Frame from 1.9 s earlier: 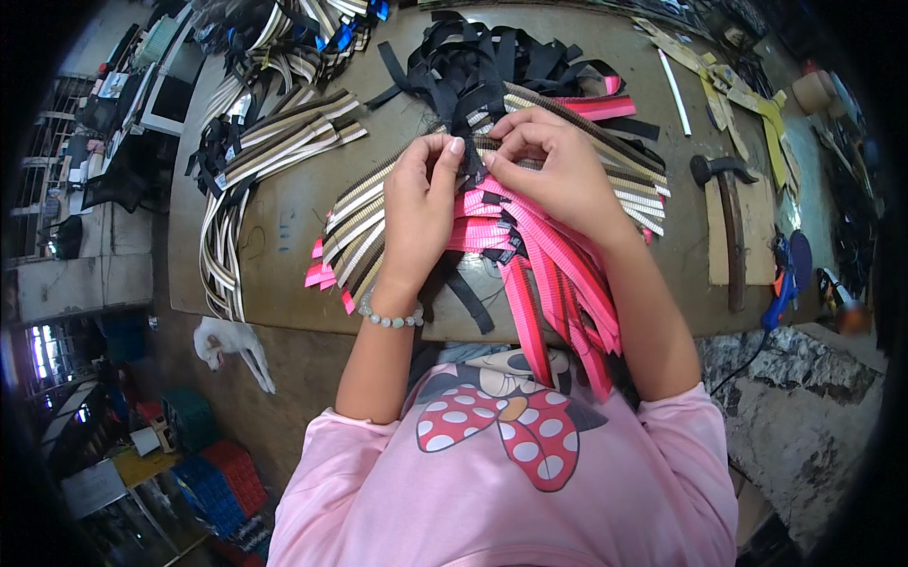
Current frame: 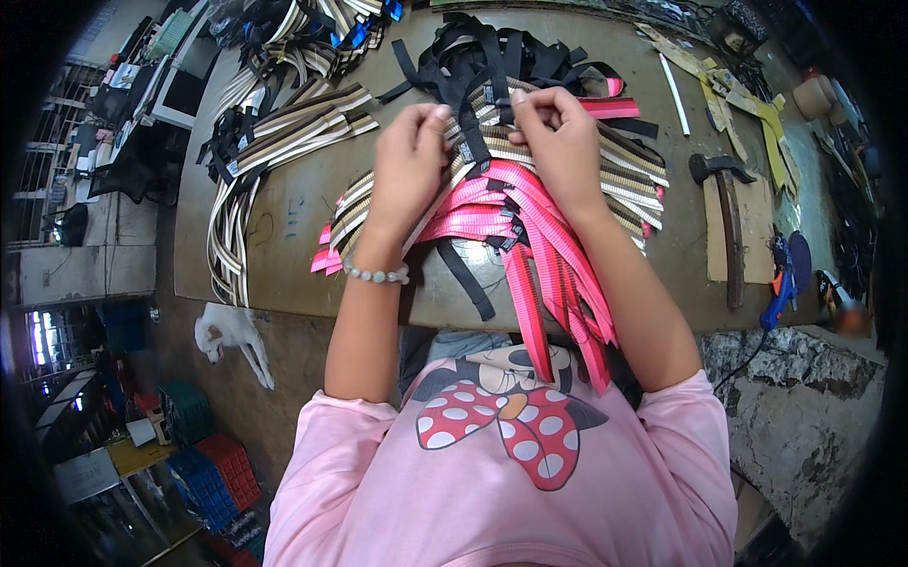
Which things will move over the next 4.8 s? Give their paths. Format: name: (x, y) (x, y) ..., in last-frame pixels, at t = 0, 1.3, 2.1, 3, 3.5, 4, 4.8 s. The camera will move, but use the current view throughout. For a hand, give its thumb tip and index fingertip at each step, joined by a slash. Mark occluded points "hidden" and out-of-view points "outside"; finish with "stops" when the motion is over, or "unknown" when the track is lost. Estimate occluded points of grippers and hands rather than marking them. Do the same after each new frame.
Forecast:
left hand: (434, 115)/(435, 121) (455, 153)/(446, 156) (459, 137)/(458, 139) (471, 154)/(463, 145) (468, 155)/(459, 146) (417, 154)/(417, 145) (447, 140)/(438, 148)
right hand: (508, 101)/(514, 111) (596, 113)/(593, 118) (499, 123)/(509, 134) (502, 137)/(509, 139) (498, 147)/(509, 144) (486, 119)/(500, 123) (469, 114)/(486, 124)

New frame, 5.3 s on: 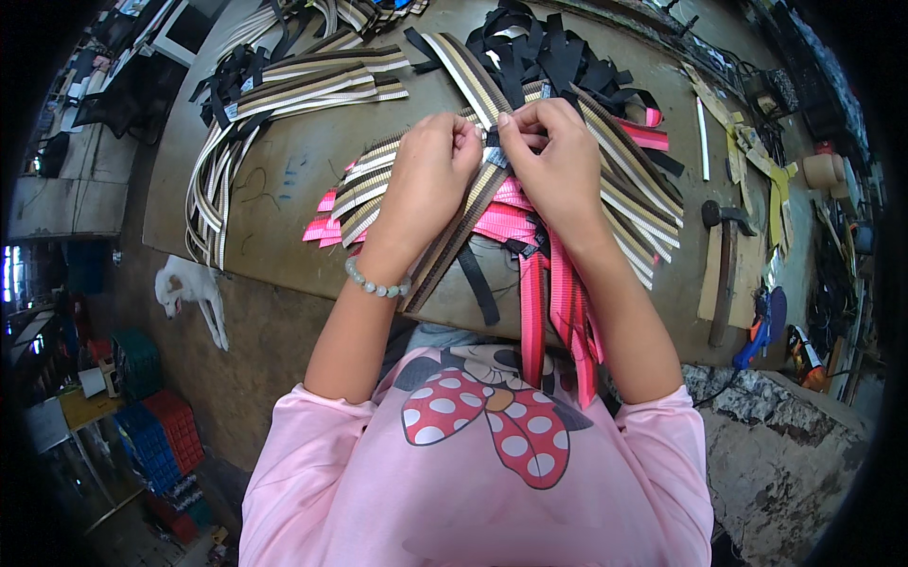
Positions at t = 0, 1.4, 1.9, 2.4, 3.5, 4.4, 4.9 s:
brown striped strap with black webbing: (495, 139) (514, 135) outside (238, 94) stops
brown striped strap with black webbing: hidden hidden (534, 139) (519, 136) (517, 139) (526, 142) (524, 114)
small dark thread cutter: hidden hidden hidden hidden hidden (563, 113) (621, 102)
left hand: (475, 136)/(461, 140) (485, 136)/(521, 109) (223, 8)/(220, 9) (523, 154)/(498, 129) (492, 121)/(479, 126) (512, 168)/(498, 134) (488, 114)/(478, 108)
right hand: (504, 120)/(515, 128) (650, 95)/(636, 96) (658, 104)/(644, 106) (584, 108)/(576, 115) (536, 119)/(544, 127) (581, 103)/(573, 109) (657, 105)/(637, 103)

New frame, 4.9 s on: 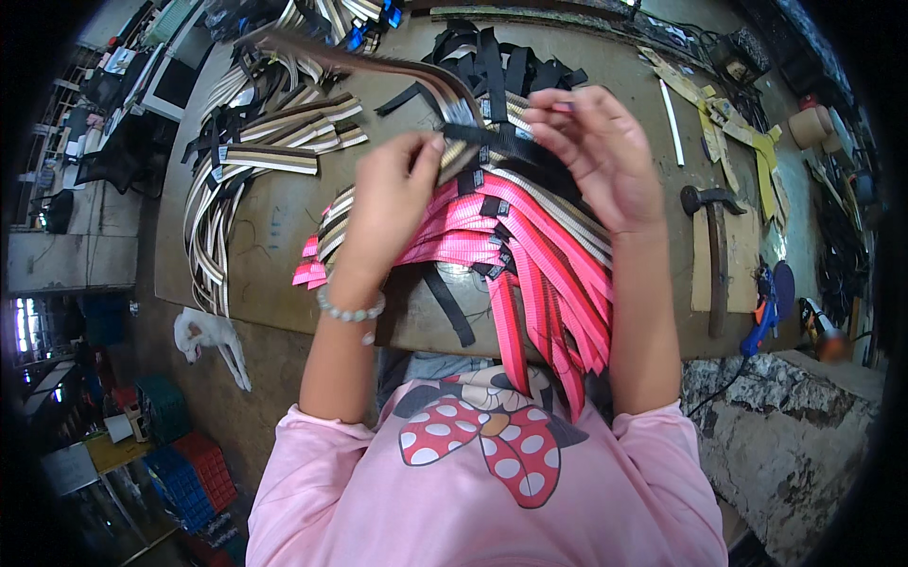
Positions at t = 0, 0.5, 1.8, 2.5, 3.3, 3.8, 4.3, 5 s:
brown striped strap with black webbing: (475, 137) (483, 147) (467, 142) (474, 145) (418, 179) (237, 67) (235, 179) (222, 169)
small dark thread cutter: (559, 106) hidden hidden hidden (605, 90) (599, 93) (662, 108) (728, 134)
left hand: (437, 145)/(430, 140) (482, 170)/(473, 166) (446, 159)/(437, 160) (249, 283)/(243, 269) (402, 141)/(415, 102) (227, 83)/(231, 70) (265, 190)/(233, 189) (466, 141)/(448, 106)
right hand: (596, 100)/(577, 102) (509, 132)/(512, 137) (469, 142)/(480, 142) (512, 106)/(508, 116) (622, 88)/(610, 97) (619, 90)/(608, 101) (613, 90)/(604, 93) (726, 140)/(726, 133)

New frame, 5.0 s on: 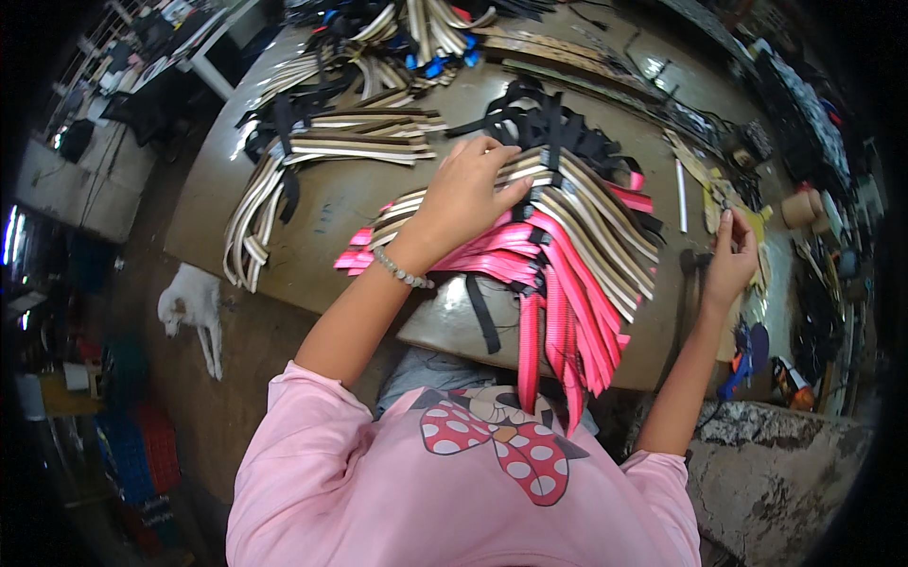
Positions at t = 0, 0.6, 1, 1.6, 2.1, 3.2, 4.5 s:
brown striped strap with black webbing: (552, 163) (553, 168) (548, 171) (538, 177) (539, 176) (519, 188) (288, 141)
small dark thread cutter: (725, 210) (636, 176) (559, 157) hidden hidden hidden (631, 154)
left hand: (523, 181)/(512, 149) (560, 188)/(531, 171) (548, 164)/(534, 159) (524, 153)/(515, 161) (503, 132)/(499, 144) (513, 196)/(503, 192) (492, 174)/(504, 143)
right hand: (723, 214)/(723, 209) (706, 231)/(709, 238) (567, 149)/(565, 158) (551, 157)/(556, 166) (560, 150)/(561, 160) (536, 171)/(535, 174) (643, 150)/(625, 156)

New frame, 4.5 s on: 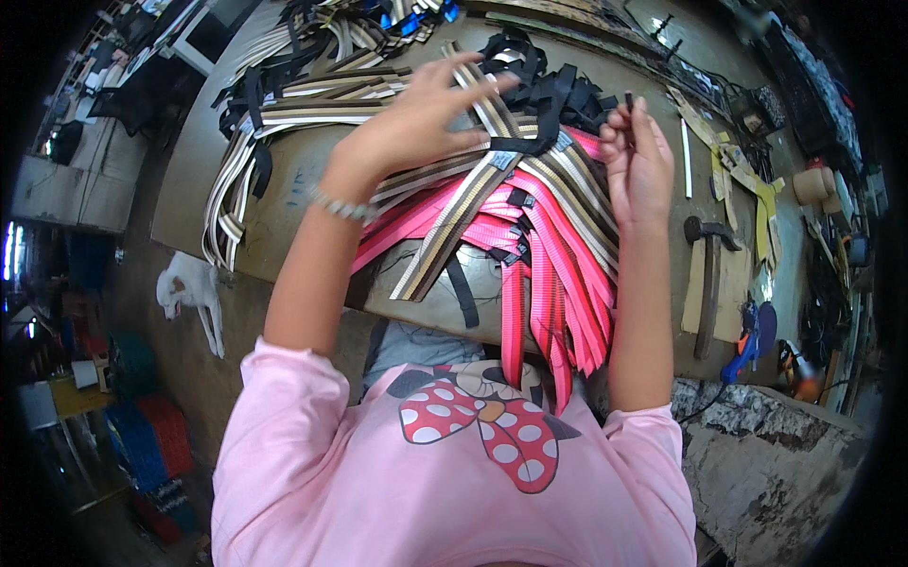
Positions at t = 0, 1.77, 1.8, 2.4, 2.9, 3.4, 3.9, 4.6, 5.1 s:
brown striped strap with black webbing: hidden (505, 150) (505, 151) (502, 150) (496, 119) (489, 151) (483, 154) (491, 150) (498, 152)
small dark thread cutter: (629, 108) (526, 128) (525, 129) hidden hidden hidden hidden (512, 131) hidden
left hand: (471, 132)/(485, 97) (487, 171)/(474, 140) (489, 170)/(476, 140) (487, 170)/(493, 141) (466, 127)/(473, 114) (475, 149)/(473, 155) (471, 155)/(467, 161) (289, 183)/(274, 188) (493, 173)/(488, 159)
right hand: (642, 103)/(622, 110) (530, 125)/(534, 133) (530, 127)/(534, 135) (540, 125)/(538, 130) (630, 124)/(613, 117) (501, 147)/(504, 145) (488, 155)/(503, 158) (519, 133)/(523, 136) (518, 141)/(522, 143)

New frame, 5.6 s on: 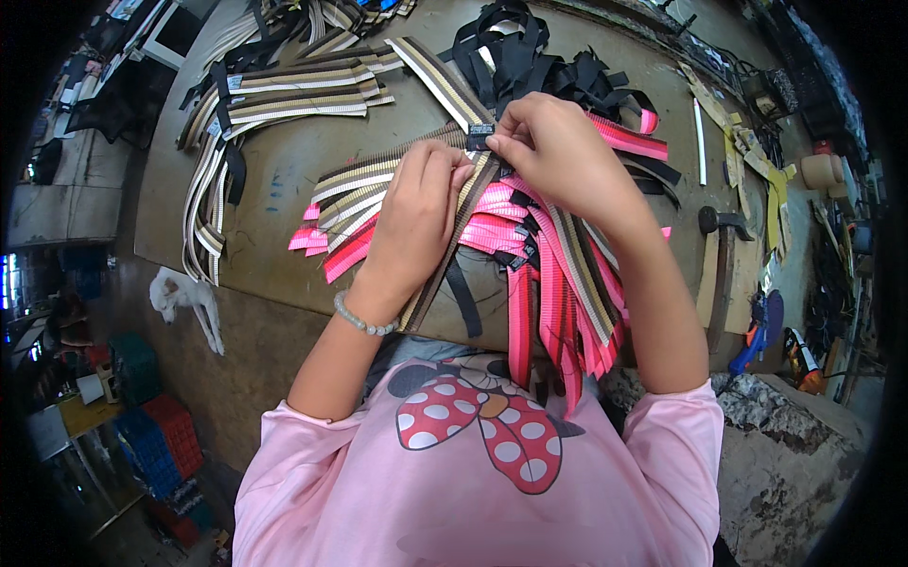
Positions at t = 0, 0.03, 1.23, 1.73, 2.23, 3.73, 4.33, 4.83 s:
brown striped strap with black webbing: (482, 139) (482, 139) (486, 136) outside (230, 96) (202, 124) stops
brown striped strap with black webbing: hidden hidden hidden (515, 130) (515, 130) (537, 132) (520, 145) (512, 151)
small dark thread cutter: hidden hidden (517, 120) hidden hidden (638, 102) hidden hidden
left hand: (462, 171)/(457, 162) (463, 172)/(458, 162) (488, 178)/(461, 158) (279, 40)/(281, 24) (214, 107)/(207, 104) (528, 134)/(519, 108) (506, 124)/(495, 128) (497, 122)/(488, 129)
right hand: (495, 140)/(510, 140) (495, 139)/(510, 139) (527, 125)/(525, 119) (541, 127)/(537, 123) (544, 125)/(541, 125) (655, 121)/(641, 123) (533, 135)/(538, 143) (516, 143)/(526, 147)

